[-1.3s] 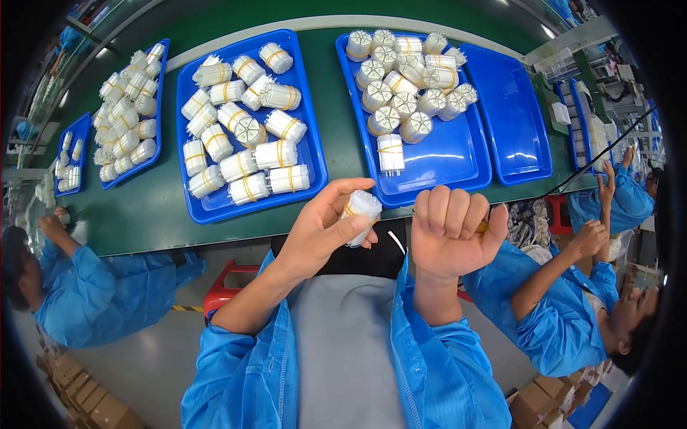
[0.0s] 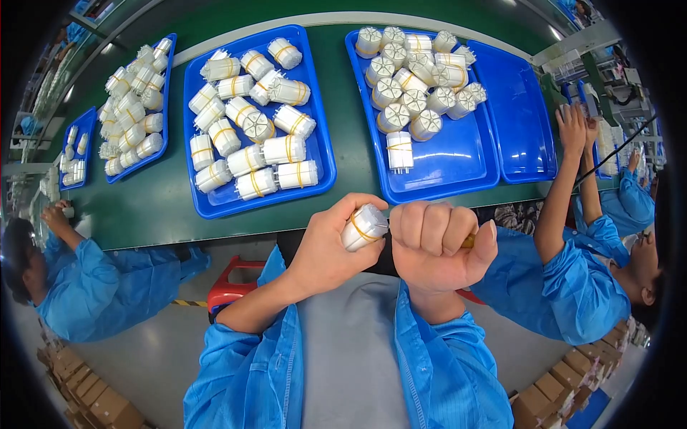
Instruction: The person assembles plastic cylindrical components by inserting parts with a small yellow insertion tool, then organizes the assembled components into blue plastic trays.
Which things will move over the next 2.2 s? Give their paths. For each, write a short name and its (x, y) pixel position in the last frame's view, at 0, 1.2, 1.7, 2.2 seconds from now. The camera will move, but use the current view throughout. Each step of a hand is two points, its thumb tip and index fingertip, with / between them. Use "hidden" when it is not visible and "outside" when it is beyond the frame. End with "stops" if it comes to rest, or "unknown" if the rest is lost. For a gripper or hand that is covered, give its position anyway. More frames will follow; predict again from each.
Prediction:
white plastic cylindrical bundle with yellow rubber band: (364, 227) (344, 228) (346, 231) (313, 222)
small yellow insertion tool: (456, 238) (400, 216) (380, 222) (400, 207)
left hand: (382, 242)/(381, 206) (366, 239)/(361, 208) (356, 236)/(357, 214) (320, 222)/(334, 212)
right hand: (498, 222)/(450, 252) (387, 224)/(389, 216) (369, 230)/(377, 221) (386, 210)/(391, 206)

